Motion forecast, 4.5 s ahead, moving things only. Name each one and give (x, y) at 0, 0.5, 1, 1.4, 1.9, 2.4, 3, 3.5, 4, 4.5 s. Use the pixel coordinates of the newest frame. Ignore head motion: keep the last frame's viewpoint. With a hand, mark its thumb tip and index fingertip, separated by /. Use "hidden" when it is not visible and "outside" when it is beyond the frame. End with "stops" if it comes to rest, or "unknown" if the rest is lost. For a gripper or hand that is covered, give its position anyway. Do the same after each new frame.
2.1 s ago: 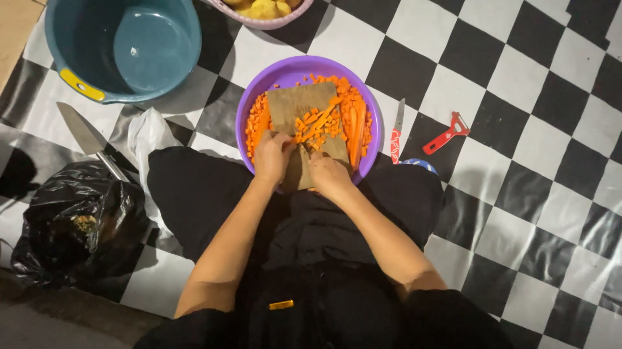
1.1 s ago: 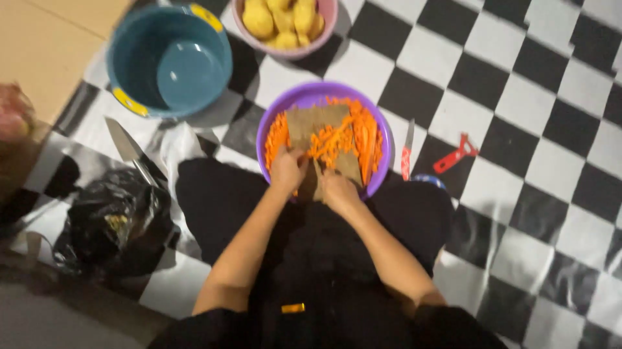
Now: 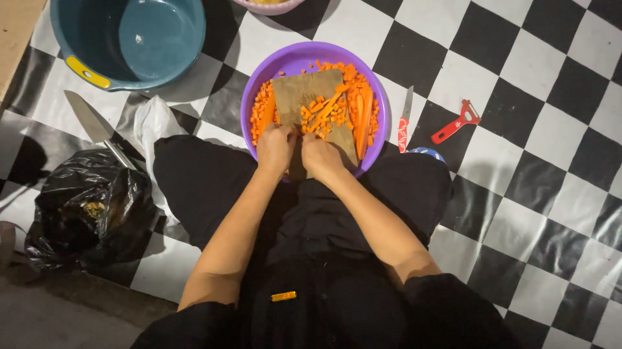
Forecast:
small knife with dark pink handle: (302, 138) (309, 141) (316, 144) (316, 141) (306, 138) (309, 142) (308, 145) (303, 140) (312, 154) (299, 143)
right hand: (304, 146)/(310, 146) (308, 148)/(311, 144) (314, 152)/(321, 155) (317, 146)/(323, 147) (309, 151)/(313, 147) (315, 155)/(316, 152) (311, 154)/(316, 151) (308, 155)/(309, 152) (315, 165)/(319, 160) (301, 151)/(308, 156)

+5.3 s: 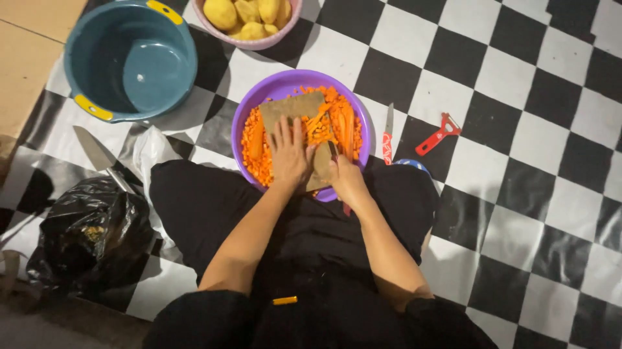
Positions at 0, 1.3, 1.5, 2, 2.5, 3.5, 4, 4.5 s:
small knife with dark pink handle: (334, 155) (317, 143) (300, 154) (291, 149) (301, 148) (296, 161) (309, 186) (307, 182)
long carrot slab: (257, 140) (267, 131) (276, 132) (274, 138) (287, 143) (284, 139) (289, 149) (283, 136)
left hand: (315, 145)/(296, 118) (266, 135)/(262, 123) (277, 134)/(272, 119) (270, 137)/(267, 123) (287, 157)/(290, 148) (280, 131)/(279, 138) stops
right hand: (329, 164)/(333, 172) (304, 161)/(309, 164) (301, 164)/(306, 166) (288, 160)/(291, 162) (303, 151)/(309, 155) (293, 155)/(295, 154) (308, 193)/(311, 194) (288, 144)/(289, 145)

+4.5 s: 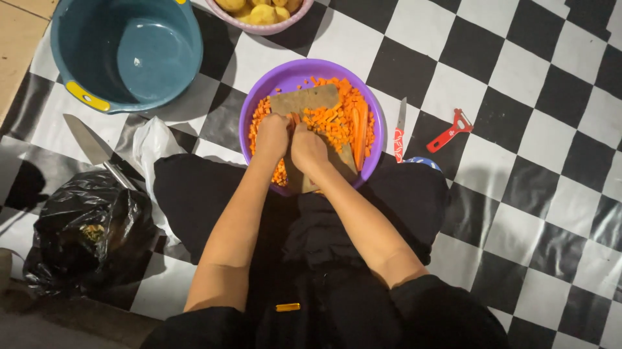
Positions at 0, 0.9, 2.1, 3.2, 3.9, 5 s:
small knife with dark pink handle: (319, 176) (317, 168) (327, 171) hidden hidden (323, 150)
long carrot slab: (294, 126) (302, 139) (305, 147) (307, 137) (304, 137) (311, 135)
left hand: (288, 123)/(290, 128) (288, 126)/(287, 132) (307, 130)/(287, 131) (304, 140)/(303, 135) (306, 143)/(301, 143) (311, 144)/(303, 141)
right hand: (300, 135)/(300, 135) (318, 180)/(319, 179) (331, 176)/(336, 179) (314, 144)/(319, 146) (312, 148)/(317, 149) (322, 157)/(330, 162)

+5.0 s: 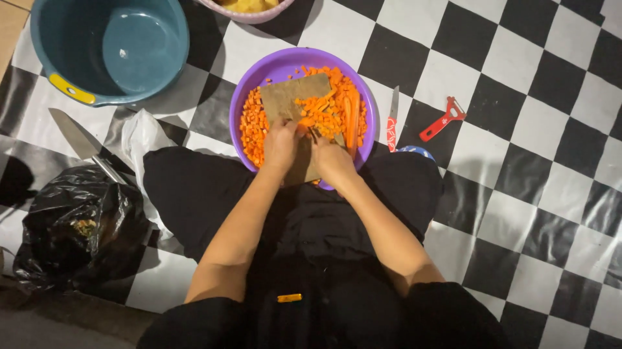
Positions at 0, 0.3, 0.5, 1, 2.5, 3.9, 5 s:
small knife with dark pink handle: (315, 140) (311, 137) (307, 134) (311, 140) (308, 141) (301, 137) (318, 146)
right hand: (315, 146)/(322, 151) (312, 143)/(319, 145) (308, 138)/(315, 140) (312, 148)/(320, 150) (310, 147)/(317, 150) (301, 144)/(310, 146) (316, 155)/(323, 157)

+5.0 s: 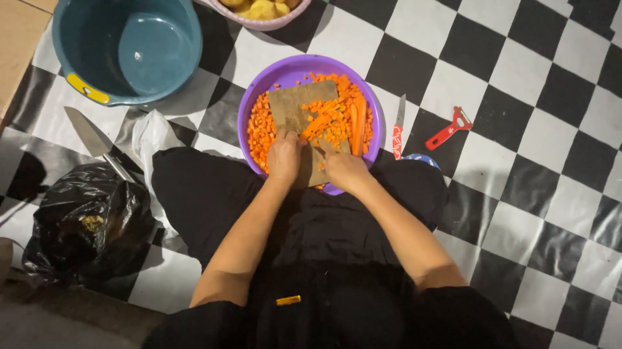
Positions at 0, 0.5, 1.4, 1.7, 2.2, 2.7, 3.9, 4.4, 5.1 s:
small knife with dark pink handle: (322, 152) (320, 154) (316, 151) (304, 144) (304, 147) (303, 150) (305, 156) (343, 141) (372, 127)
left hand: (306, 143)/(295, 145) (302, 147)/(295, 147) (298, 145)/(292, 149) (297, 146)/(290, 149) (294, 148)/(290, 151) (294, 149)/(287, 150) (290, 153)/(288, 150) (302, 141)/(297, 144) (312, 103)/(306, 99)
right hand: (320, 160)/(327, 163) (323, 162)/(330, 167) (316, 157)/(323, 160) (305, 149)/(312, 152) (305, 155)/(313, 157) (306, 158)/(314, 159) (310, 166)/(315, 169) (340, 149)/(346, 135) (368, 129)/(362, 141)

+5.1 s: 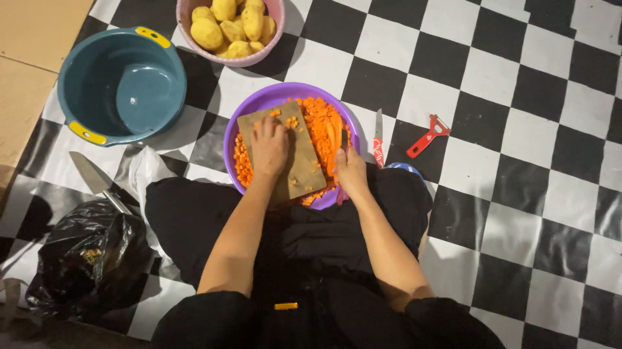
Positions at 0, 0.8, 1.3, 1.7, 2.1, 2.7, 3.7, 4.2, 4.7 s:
small knife with dark pink handle: (344, 149) (335, 148) (339, 148) (348, 144) (348, 144) (322, 157) (355, 144) (350, 144) (340, 153)
bunch of long carrot slices: (333, 139) (333, 139) (333, 139) (333, 139) (337, 144) (338, 136) (337, 143) (335, 137) (327, 165)
left hand: (286, 134)/(282, 131) (272, 117)/(270, 116) (288, 139)/(287, 136) (332, 141)/(321, 141) (321, 132)/(318, 133) (294, 134)/(296, 140) (317, 128)/(295, 106) (316, 153)/(292, 130) (310, 160)/(327, 136)
right hand: (340, 152)/(337, 163) (329, 156)/(334, 164) (333, 154)/(336, 161) (344, 146)/(342, 155) (345, 145)/(342, 154) (308, 176)/(317, 166) (344, 148)/(347, 152) (335, 148)/(339, 151) (330, 164)/(329, 159)

